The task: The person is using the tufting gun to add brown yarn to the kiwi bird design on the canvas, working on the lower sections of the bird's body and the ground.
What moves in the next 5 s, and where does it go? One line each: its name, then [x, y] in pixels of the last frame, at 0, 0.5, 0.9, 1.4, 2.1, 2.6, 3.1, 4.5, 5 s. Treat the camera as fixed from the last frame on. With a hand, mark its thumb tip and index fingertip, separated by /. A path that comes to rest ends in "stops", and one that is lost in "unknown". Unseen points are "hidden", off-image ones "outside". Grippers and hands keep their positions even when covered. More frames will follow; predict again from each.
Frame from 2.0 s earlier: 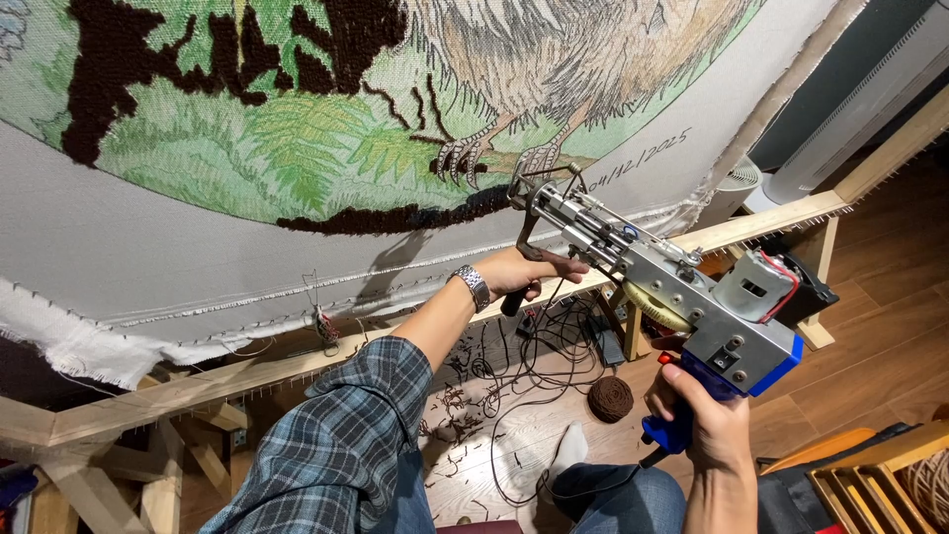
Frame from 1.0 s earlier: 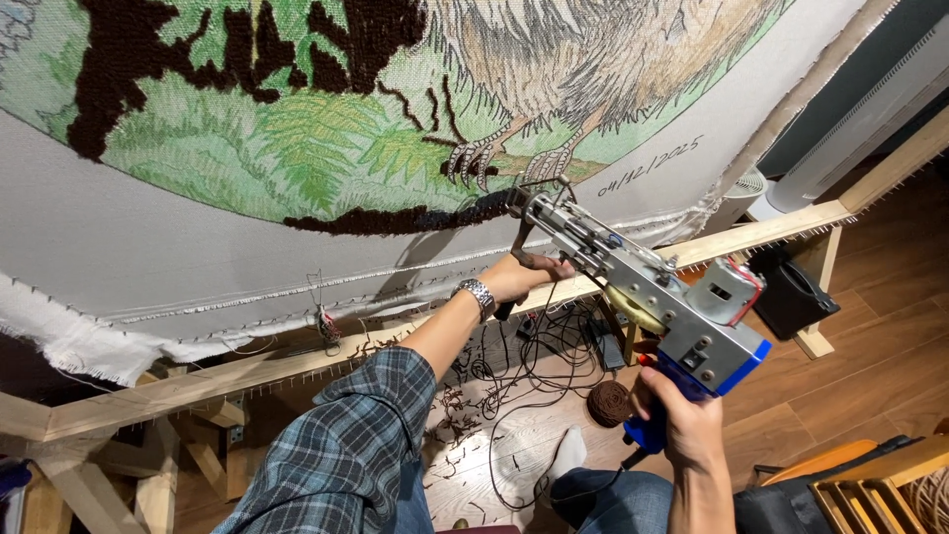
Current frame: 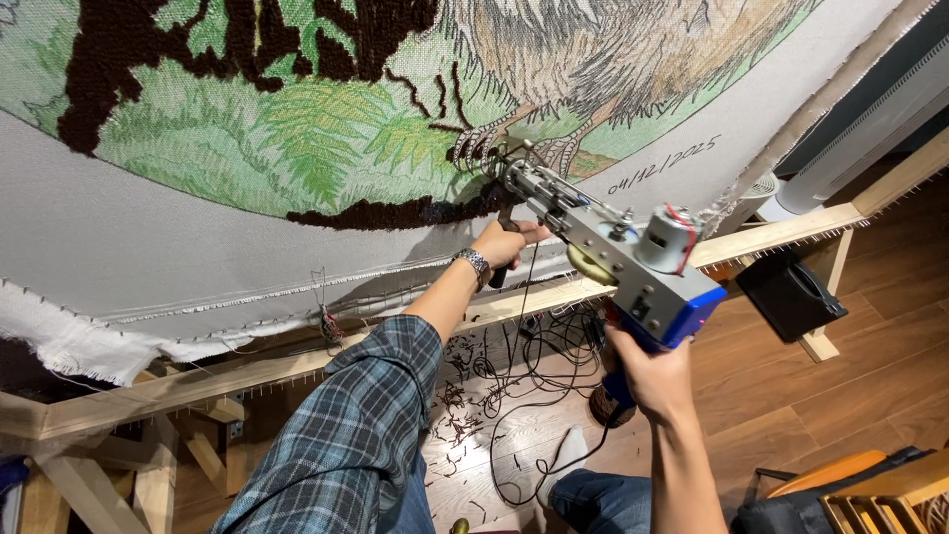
silver and blue tufting gun: [620, 255] [608, 245] [614, 246] [634, 269] [733, 323] [689, 336] [588, 317] [638, 357] [621, 349]
left hand: [551, 233]/[540, 229] [538, 221]/[528, 210] [542, 219]/[531, 207] [558, 232]/[547, 226] [630, 277]/[620, 269] [573, 279]/[531, 290] [485, 298]/[489, 276] [529, 347]/[527, 349] [526, 311]/[490, 333]
right hand: [608, 329]/[612, 346] [598, 312]/[599, 315] [610, 310]/[610, 318] [627, 335]/[634, 331] [724, 397]/[737, 416] [669, 400]/[672, 417] [596, 387]/[604, 372] [646, 431]/[665, 418] [614, 429]/[636, 373]

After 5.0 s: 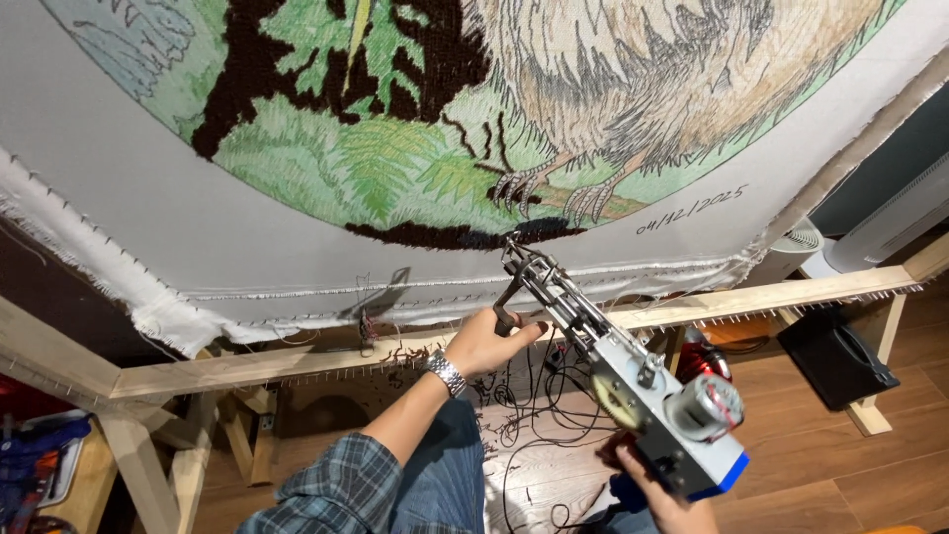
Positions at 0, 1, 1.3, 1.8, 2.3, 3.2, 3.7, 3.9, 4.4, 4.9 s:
silver and blue tufting gun: [630, 377] [646, 317] [648, 317] [646, 314] [643, 307] [645, 312] [620, 284] [607, 279] [617, 277] [621, 271]
left hand: [543, 331]/[507, 347] [564, 276]/[522, 283] [564, 276]/[524, 288] [562, 275]/[519, 285] [561, 268]/[516, 276] [562, 274]/[524, 287] [544, 250]/[511, 263] [533, 241]/[500, 252] [532, 245]/[502, 255] [529, 228]/[501, 244]
right hand: [617, 454]/[646, 405] [630, 388]/[637, 387] [631, 388]/[640, 384] [627, 381]/[634, 393] [626, 372]/[634, 380] [632, 378]/[640, 374] [612, 346]/[617, 351] [596, 334]/[617, 318] [602, 325]/[602, 345] [609, 324]/[608, 340]

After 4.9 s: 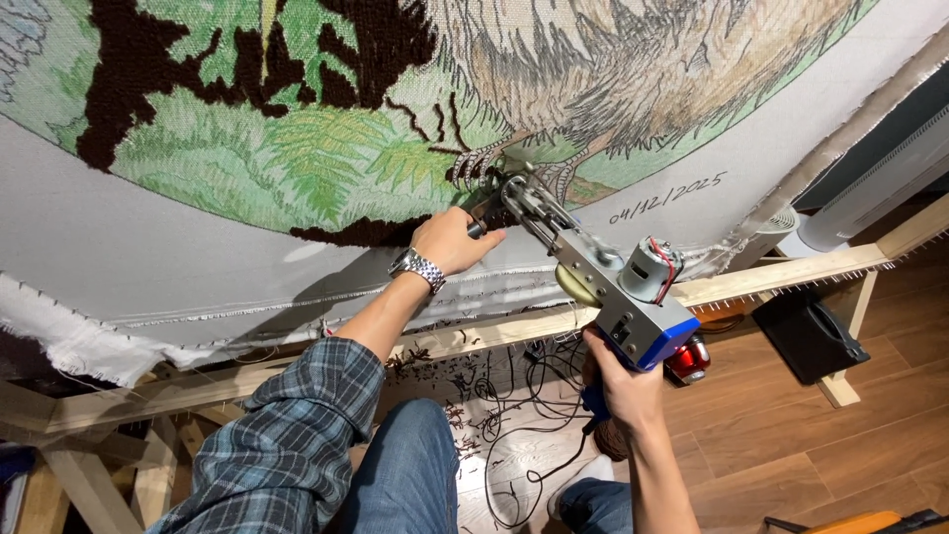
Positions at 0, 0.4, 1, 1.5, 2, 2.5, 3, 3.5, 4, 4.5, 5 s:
silver and blue tufting gun: [599, 277] [618, 293] [686, 336] [660, 326] [646, 313] [607, 278] [601, 269] [614, 286] [671, 321] [654, 322] [643, 319]
left hand: [499, 230]/[469, 251] [531, 261]/[528, 243] [586, 308]/[594, 310] [563, 313]/[568, 316] [558, 305]/[563, 302] [545, 269]/[552, 262] [538, 254]/[536, 242] [552, 259]/[536, 236] [587, 281]/[595, 291] [561, 294]/[572, 305] [558, 300]/[563, 297]
right hand: [588, 337]/[588, 355] [608, 361]/[622, 362] [671, 424]/[680, 418] [650, 415]/[665, 405] [637, 399]/[648, 392] [605, 364]/[616, 352] [596, 333]/[601, 344] [600, 356]/[625, 347] [662, 403]/[679, 391] [651, 403]/[667, 393] [636, 397]/[642, 405]

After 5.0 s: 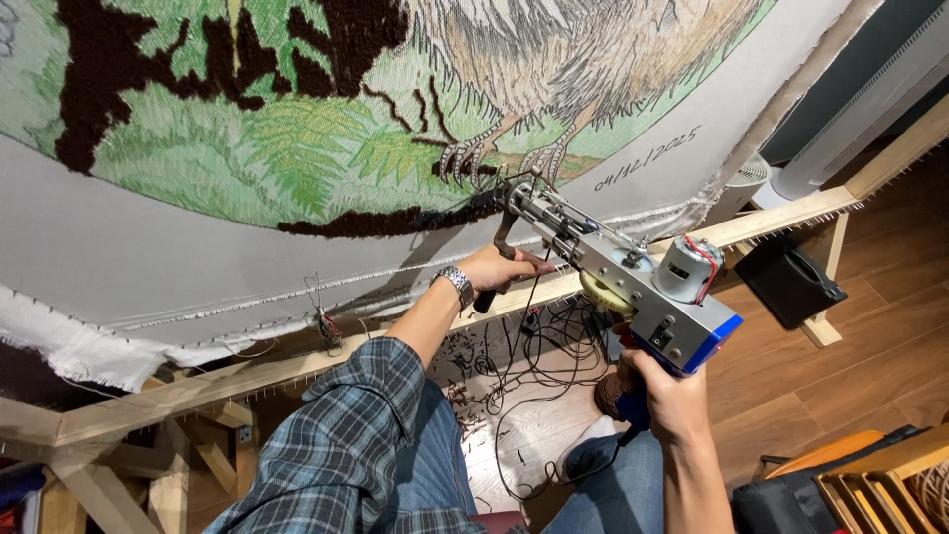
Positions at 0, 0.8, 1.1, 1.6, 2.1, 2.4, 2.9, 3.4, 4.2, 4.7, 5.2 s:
silver and blue tufting gun: [626, 276] [622, 272] [607, 260] [576, 241] [580, 237] [599, 260] [647, 282] [641, 283] [616, 263] [589, 240] [599, 240]
left hand: [544, 267]/[549, 263] [538, 269]/[545, 272] [539, 252]/[535, 254] [525, 225]/[521, 217] [525, 220]/[518, 211] [538, 240]/[534, 234] [571, 265]/[568, 265] [557, 286]/[554, 283] [544, 269]/[542, 265] [539, 235]/[532, 219] [539, 225]/[529, 222]
right hand: [624, 348]/[630, 355] [626, 347]/[642, 332] [607, 333]/[609, 343] [577, 323]/[591, 306] [578, 319]/[590, 313] [597, 340]/[609, 334] [647, 368]/[654, 361] [643, 370]/[651, 362] [621, 338]/[629, 330] [595, 316]/[592, 324] [592, 322]/[603, 322]

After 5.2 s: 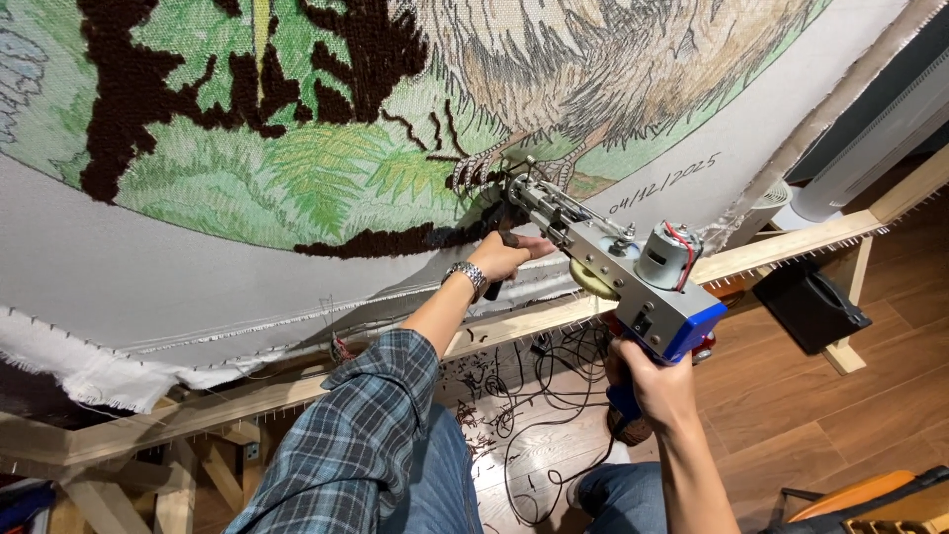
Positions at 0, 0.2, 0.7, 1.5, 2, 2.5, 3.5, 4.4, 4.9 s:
silver and blue tufting gun: [615, 267] [632, 286] [683, 309] [646, 294] [609, 264] [614, 267] [710, 324] [690, 323] [664, 303]
left hand: [553, 250]/[543, 246] [564, 260]/[548, 242] [597, 298]/[593, 292] [574, 295]/[570, 285] [562, 256]/[553, 236] [557, 251]/[547, 233] [603, 296]/[611, 298] [579, 322]/[573, 323] [578, 304]/[569, 292]
right hand: [608, 353]/[619, 353] [640, 366]/[648, 363] [683, 396]/[670, 374] [651, 371]/[654, 374] [621, 341]/[635, 326] [619, 357]/[638, 333] [706, 407]/[720, 419] [695, 403]/[697, 401] [670, 385]/[674, 388]

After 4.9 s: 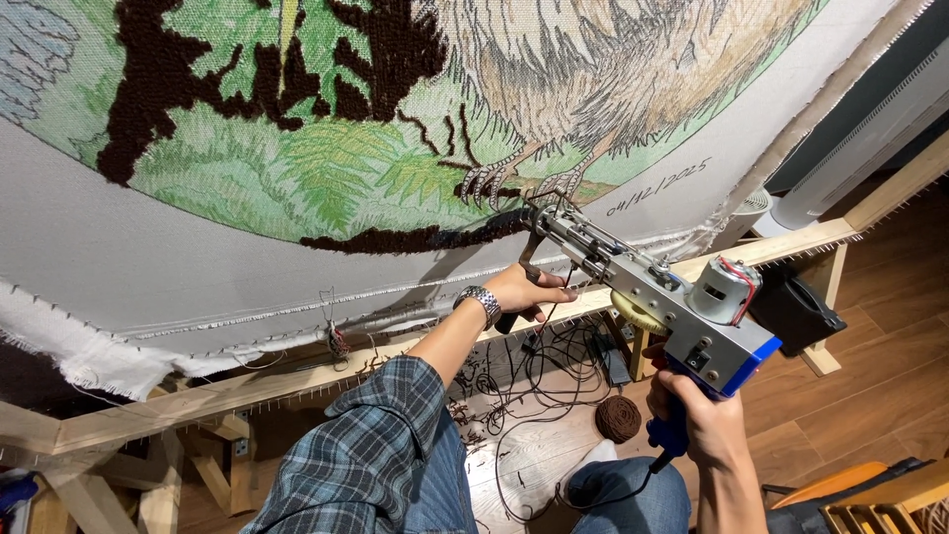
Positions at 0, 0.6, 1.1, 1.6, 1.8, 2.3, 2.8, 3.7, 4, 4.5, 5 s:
silver and blue tufting gun: [657, 297] [641, 279] [606, 257] [618, 255] [630, 269] [690, 305] [654, 291] [608, 255] [613, 253] [642, 284] [684, 304]
left hand: [576, 296]/[566, 286] [560, 279]/[558, 259] [546, 249]/[534, 229] [552, 245]/[539, 225] [561, 254]/[556, 240] [608, 283]/[604, 280] [565, 298]/[568, 298] [560, 245]/[551, 236] [556, 243]/[546, 229] [577, 257]/[572, 256] [597, 291]/[594, 291]
right hand: [662, 374]/[665, 377] [649, 350]/[651, 353] [613, 331]/[616, 341] [619, 333]/[625, 337] [637, 342]/[646, 339] [694, 386]/[685, 371] [662, 367]/[662, 365] [618, 324]/[631, 310] [634, 324]/[638, 339] [645, 348]/[661, 333] [684, 382]/[691, 372]

